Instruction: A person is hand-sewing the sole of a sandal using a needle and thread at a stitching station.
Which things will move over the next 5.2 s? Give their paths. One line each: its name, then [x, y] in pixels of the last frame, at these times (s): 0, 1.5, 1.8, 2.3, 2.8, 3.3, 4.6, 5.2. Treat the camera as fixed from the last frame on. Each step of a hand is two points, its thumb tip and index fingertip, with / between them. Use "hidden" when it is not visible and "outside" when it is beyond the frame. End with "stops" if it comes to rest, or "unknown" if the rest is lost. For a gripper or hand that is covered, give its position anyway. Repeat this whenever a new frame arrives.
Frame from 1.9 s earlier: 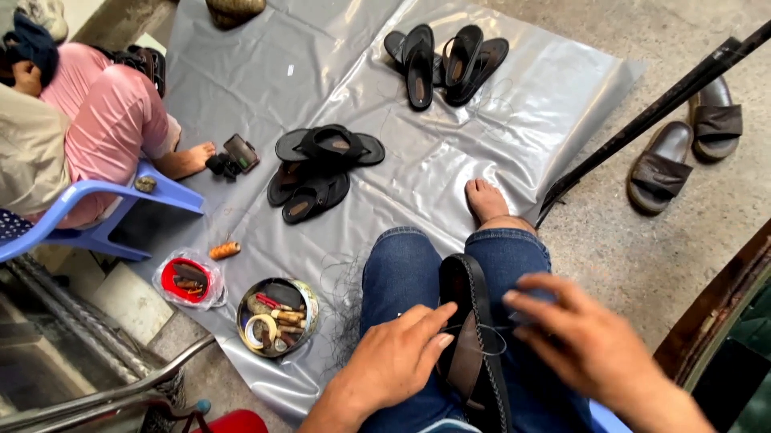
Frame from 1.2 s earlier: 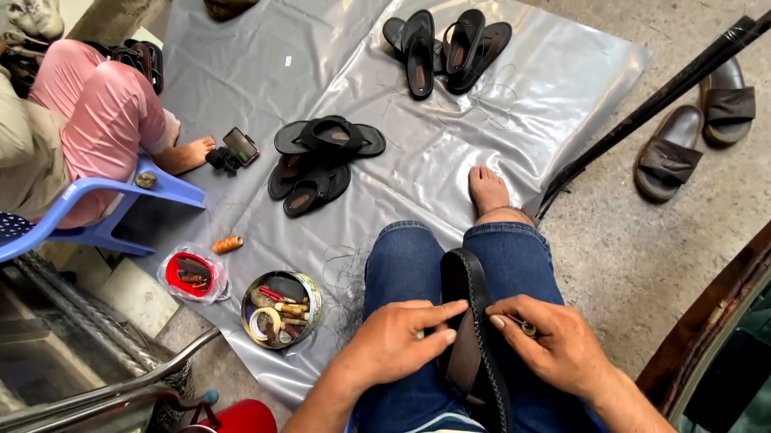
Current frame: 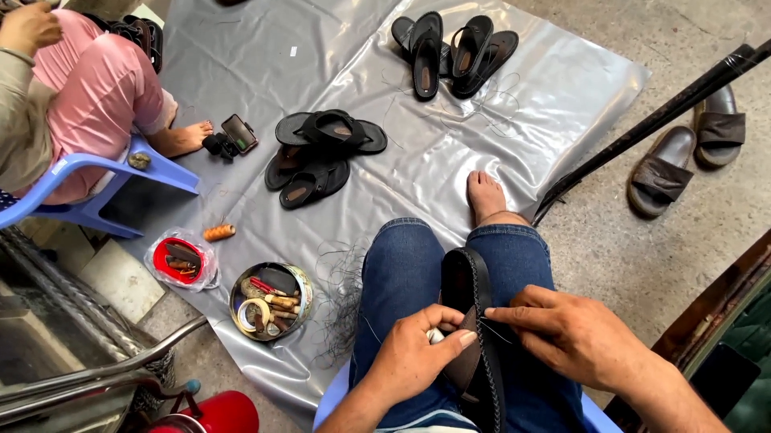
black sandal with brown strap: [472, 339] [453, 320] [458, 326] [468, 317] [464, 319] [463, 332] [473, 334] [479, 338]
stitching awl with wooden handle: hidden hidden hidden hidden hidden hidden [497, 329] [651, 314]
thin sewing thread: [376, 334] hidden [377, 337] [441, 332] [475, 315] hidden [487, 325] [513, 323]
left hand: [470, 338]/[468, 330] [474, 340]/[472, 325] [487, 346]/[478, 329] [415, 346]/[426, 343] [450, 320]/[456, 310] [448, 326]/[484, 295] [482, 343]/[482, 334] [449, 332]/[457, 311]
right hand: [520, 334]/[483, 314] [495, 332]/[485, 320] [506, 335]/[494, 320] [512, 329]/[495, 317] [508, 329]/[492, 314] [507, 339]/[482, 312] [495, 336]/[498, 328] [621, 289]/[618, 265]

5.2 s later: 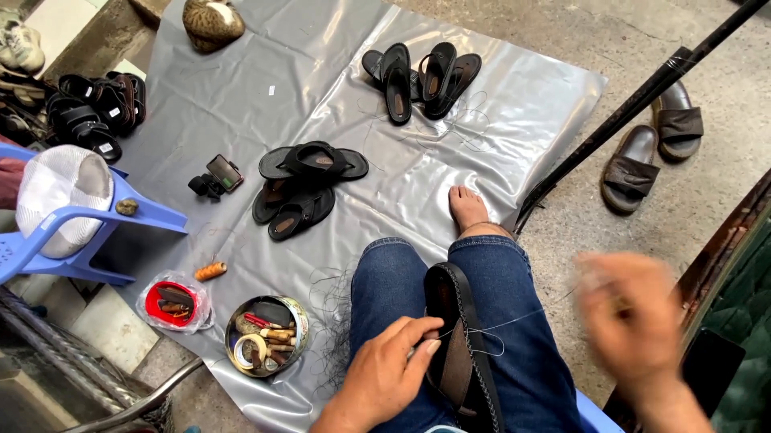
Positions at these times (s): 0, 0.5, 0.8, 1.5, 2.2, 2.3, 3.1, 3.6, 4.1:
black sandal with brown strap: [463, 349] [459, 351] [460, 350] [456, 349] [456, 346] [457, 347] [450, 329] [448, 336] [455, 344]
stitching awl with wooden handle: [619, 308] [508, 328] [513, 327] [495, 300] hidden hidden hidden hidden [460, 323]
thin sewing thread: [494, 331] [457, 329] [469, 329] [452, 328] hidden hidden hidden [436, 334] [451, 324]
left hand: [435, 346]/[441, 324] [374, 341]/[385, 360] [436, 337]/[446, 308] [310, 308]/[309, 302] [457, 346]/[453, 340] [457, 345]/[454, 340] [470, 343]/[467, 337] [405, 354]/[411, 354] [441, 328]/[443, 315]
right hand: [589, 287]/[584, 264] [481, 328]/[483, 330] [485, 328]/[482, 328] [520, 325]/[490, 296] [499, 339]/[464, 324] [500, 338]/[465, 323] [484, 338]/[481, 335] [479, 337]/[464, 327] [479, 341]/[467, 323]

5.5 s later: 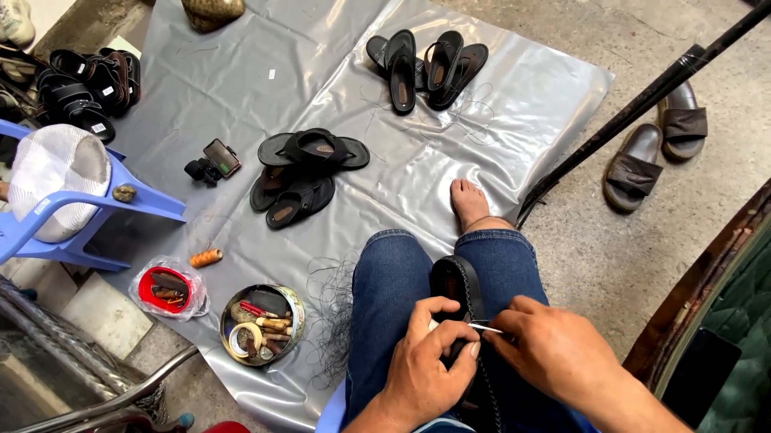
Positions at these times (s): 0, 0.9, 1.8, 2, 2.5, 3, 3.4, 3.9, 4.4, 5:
black sandal with brown strap: [466, 343] [466, 346] [463, 348] [463, 346] [464, 341] [464, 335] [451, 325] [444, 319] [441, 318] [445, 332]
stitching awl with wooden handle: [488, 328] [505, 321] [527, 352] [546, 318] hidden hidden hidden hidden hidden hidden
thin sewing thread: [473, 325] [456, 327] [460, 330] [463, 327] [487, 335] [415, 348] [366, 357] [359, 356] [359, 354] hidden
left hand: [471, 350]/[471, 343] [420, 333]/[431, 349] [409, 323]/[422, 319] [317, 306]/[310, 307] [464, 346]/[460, 327] [479, 341]/[478, 329] [474, 339]/[472, 327] [462, 342]/[458, 329] [457, 339]/[456, 329] [426, 328]/[438, 324]
right hand: [486, 338]/[502, 337] [483, 321]/[479, 319] [498, 357]/[483, 350] [553, 347]/[523, 314] [512, 334]/[478, 318] [519, 341]/[493, 315] [503, 329]/[479, 315] [488, 329]/[466, 317] [477, 319]/[469, 315] [483, 334]/[469, 318]

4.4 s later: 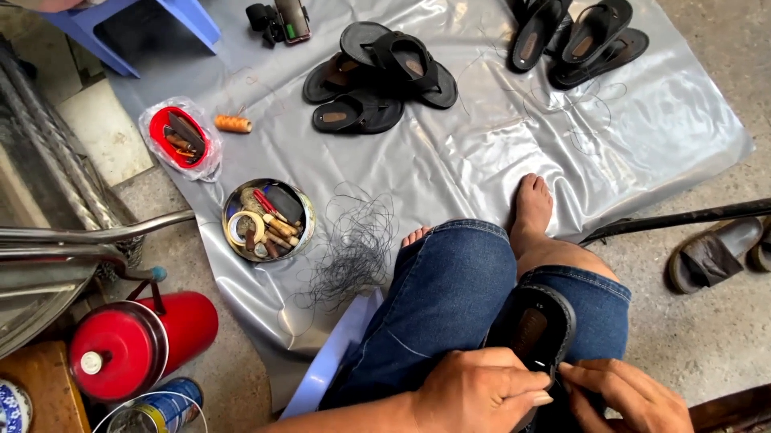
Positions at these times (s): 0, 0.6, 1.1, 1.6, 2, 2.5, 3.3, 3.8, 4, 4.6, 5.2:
black sandal with brown strap: [526, 358] [535, 385] [541, 396] [543, 403] [550, 410] [564, 420] [563, 416] [544, 401] [541, 398] [549, 401] [568, 422]
stitching awl with wooden handle: hidden hidden hidden hidden hidden [634, 428] [619, 418] [611, 412] [602, 396] [606, 404] [621, 411]
thin sewing thread: [410, 345] hidden hidden hidden [583, 398] [595, 400] [581, 409] [577, 414] [583, 396] [571, 385] [565, 393]
left hand: [541, 395]/[545, 384] [534, 383]/[547, 383] [537, 396]/[578, 367] [541, 395]/[601, 368] [540, 376]/[583, 372] [581, 409]/[588, 403] [554, 407]/[570, 400] [526, 389]/[523, 388] [531, 390]/[538, 424] [544, 378]/[556, 356] [463, 324]/[454, 280]
right hand: [566, 379]/[560, 372] [566, 399]/[553, 371] [569, 407]/[563, 371] [567, 408]/[559, 372] [639, 424]/[604, 365] [594, 428]/[615, 358] [681, 422]/[665, 414] [588, 404]/[584, 398] [584, 386]/[580, 385] [584, 390]/[579, 390] outside/[614, 394]

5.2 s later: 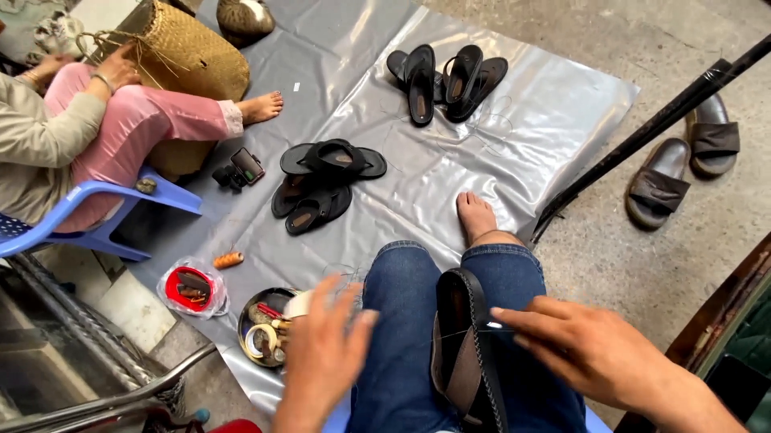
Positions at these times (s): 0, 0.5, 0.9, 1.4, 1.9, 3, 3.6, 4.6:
stitching awl with wooden handle: [501, 326] hidden hidden hidden hidden [519, 327] [518, 331] [511, 331]
thin sewing thread: [460, 332] [455, 334] [452, 335] [448, 336] [471, 325] [477, 322] [479, 331] [444, 336]
left hand: [371, 315]/[360, 288] [467, 347]/[465, 338] [478, 348]/[478, 337] [422, 355]/[429, 354] [458, 327]/[463, 316] [478, 325]/[480, 318] [468, 346]/[471, 341] [412, 313]/[424, 320]
right hand: [524, 340]/[493, 316] [510, 339]/[476, 323] [503, 351]/[486, 330] [493, 340]/[479, 328] [495, 341]/[481, 322] [489, 326]/[480, 310] [496, 339]/[503, 345] [485, 327]/[479, 323]

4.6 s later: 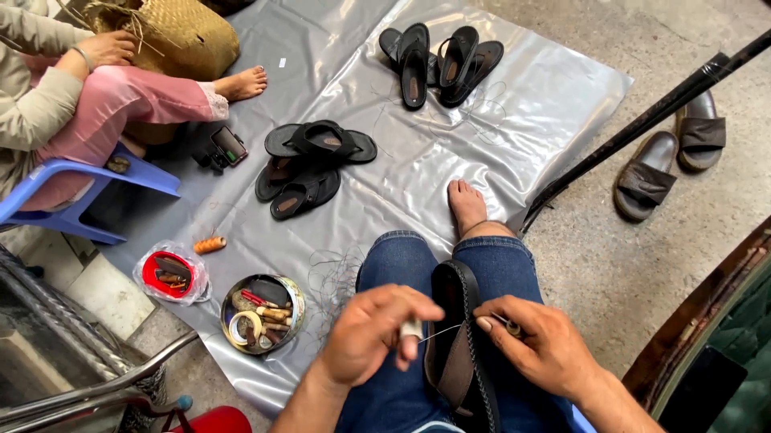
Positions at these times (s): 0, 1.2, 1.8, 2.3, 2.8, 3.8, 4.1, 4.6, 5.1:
stitching awl with wooden handle: [510, 326] hidden hidden hidden hidden hidden hidden [514, 300] [531, 328]
thin sewing thread: [442, 332] [484, 333] [365, 347] [351, 348] [350, 348] hidden hidden [486, 325] [485, 323]
left hand: [410, 309]/[423, 316] [463, 344]/[460, 319] [469, 334]/[469, 328] [467, 334]/[466, 326] [463, 336]/[460, 326] [445, 324]/[456, 320] [449, 318]/[447, 296] [449, 322]/[476, 296] [473, 324]/[479, 317]
right hand: [483, 322]/[476, 317] [505, 336]/[477, 317] [509, 338]/[483, 312] [497, 334]/[473, 312] [496, 330]/[468, 312] [490, 334]/[470, 307] [485, 331]/[471, 307] [546, 328]/[510, 291] [502, 344]/[494, 289]

